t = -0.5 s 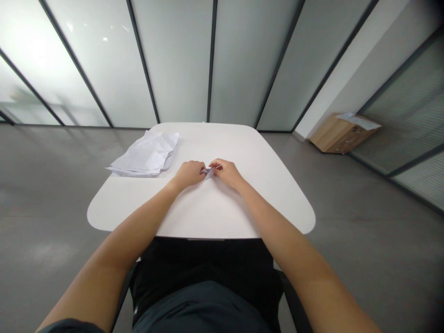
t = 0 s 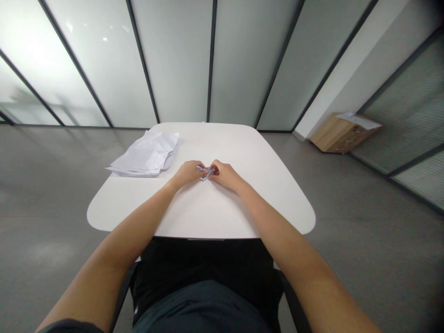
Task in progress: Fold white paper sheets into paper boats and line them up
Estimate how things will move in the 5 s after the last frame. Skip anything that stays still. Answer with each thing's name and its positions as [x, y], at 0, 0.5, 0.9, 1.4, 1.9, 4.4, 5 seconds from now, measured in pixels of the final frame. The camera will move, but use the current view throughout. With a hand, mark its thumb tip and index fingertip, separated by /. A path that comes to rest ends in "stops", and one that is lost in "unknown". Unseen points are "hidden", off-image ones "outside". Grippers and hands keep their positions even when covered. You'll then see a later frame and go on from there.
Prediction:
small white paper boat: [206, 172] [208, 167] [209, 167] [211, 167] [210, 168] [265, 145] [265, 146]
right hand: [210, 178]/[210, 172] [214, 169]/[219, 168] [211, 172]/[210, 165] [214, 169]/[215, 168] [215, 171]/[212, 168] [271, 151]/[270, 144] [272, 151]/[272, 151]

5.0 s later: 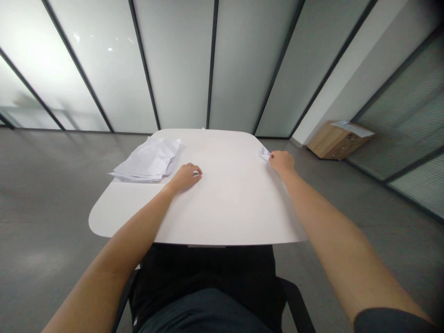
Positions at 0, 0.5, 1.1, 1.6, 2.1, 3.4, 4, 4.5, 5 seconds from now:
creased white paper sheet: [151, 158] [151, 158] [153, 157] [156, 157] [193, 163] [209, 173] [211, 174] [213, 173] [213, 171]
left hand: [200, 176]/[201, 175] [200, 176]/[201, 174] [179, 159]/[179, 154] [171, 158]/[170, 158] [212, 176]/[206, 177] [194, 176]/[196, 173] [193, 170]/[193, 165] [193, 168]/[192, 159] [194, 167]/[192, 158]
right hand: [272, 158]/[271, 158] [262, 151]/[261, 152] [226, 172]/[231, 170] [226, 172]/[230, 169] [226, 172]/[230, 170] [226, 179]/[225, 170] [231, 172]/[230, 171] [230, 174]/[229, 169] [230, 174]/[230, 165]

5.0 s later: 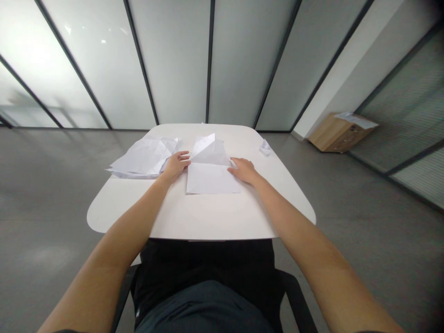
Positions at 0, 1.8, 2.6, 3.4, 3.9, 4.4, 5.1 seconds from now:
left hand: [192, 163]/[189, 153] [190, 161]/[190, 159] [195, 167]/[194, 154] [201, 172]/[205, 172] [206, 178]/[206, 168] [205, 177]/[205, 167] [209, 169]/[209, 164]

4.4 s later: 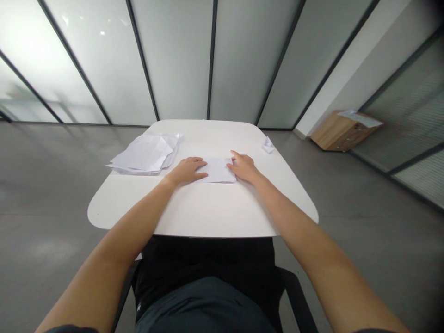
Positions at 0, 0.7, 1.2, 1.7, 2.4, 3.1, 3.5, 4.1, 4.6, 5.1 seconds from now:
creased white paper sheet: [214, 170] [218, 166] [214, 163] [209, 156] [211, 167] [208, 167] stops
left hand: [206, 174]/[207, 164] [211, 166]/[210, 161] [216, 164]/[217, 162] [202, 157]/[205, 154] [195, 166]/[192, 151] [196, 166]/[192, 150] [197, 167]/[202, 157] [204, 166]/[205, 167] [204, 168]/[207, 169] [198, 171]/[200, 170]
right hand: [228, 164]/[230, 151] [228, 152]/[236, 139] [225, 153]/[229, 138] [228, 153]/[229, 148] [229, 166]/[226, 155] [218, 168]/[214, 165] [214, 171]/[212, 166] stops

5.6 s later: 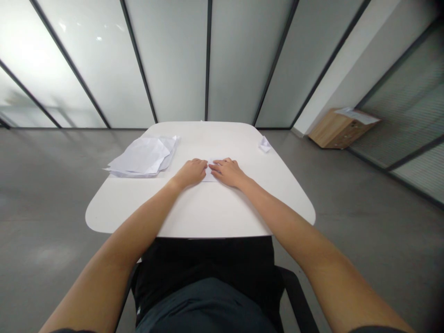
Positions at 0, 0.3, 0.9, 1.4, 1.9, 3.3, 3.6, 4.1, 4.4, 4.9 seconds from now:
left hand: [204, 170]/[207, 166] [205, 171]/[210, 162] [193, 173]/[197, 171] [199, 167]/[198, 166] [205, 171]/[208, 166] [203, 170]/[211, 164] [204, 172]/[212, 169] [209, 172]/[213, 170] stops
right hand: [212, 172]/[209, 167] [212, 172]/[208, 166] [213, 172]/[209, 167] [212, 172]/[209, 167] [217, 170]/[215, 164] [223, 171]/[218, 170] [220, 168]/[218, 167] [218, 170]/[211, 164] [218, 170]/[210, 164] [217, 171]/[213, 160]

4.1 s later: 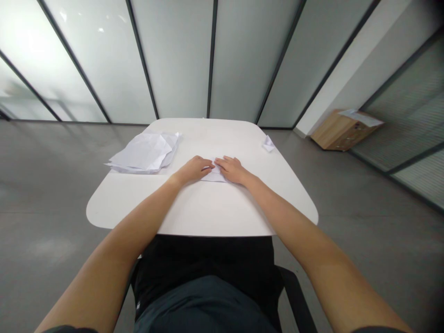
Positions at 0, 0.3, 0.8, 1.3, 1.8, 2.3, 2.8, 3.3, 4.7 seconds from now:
left hand: [211, 170]/[215, 168] [211, 170]/[215, 168] [210, 171]/[215, 165] [210, 171]/[214, 165] [210, 170]/[213, 161] [209, 170]/[213, 161] [209, 168]/[211, 164] [207, 177]/[208, 166] [197, 164]/[198, 159]
right hand: [220, 168]/[213, 162] [220, 168]/[213, 162] [220, 169]/[215, 158] [219, 168]/[213, 159] [228, 167]/[220, 165] [238, 172]/[231, 173] [220, 177]/[217, 170] [222, 177]/[217, 166] [228, 167]/[224, 162]

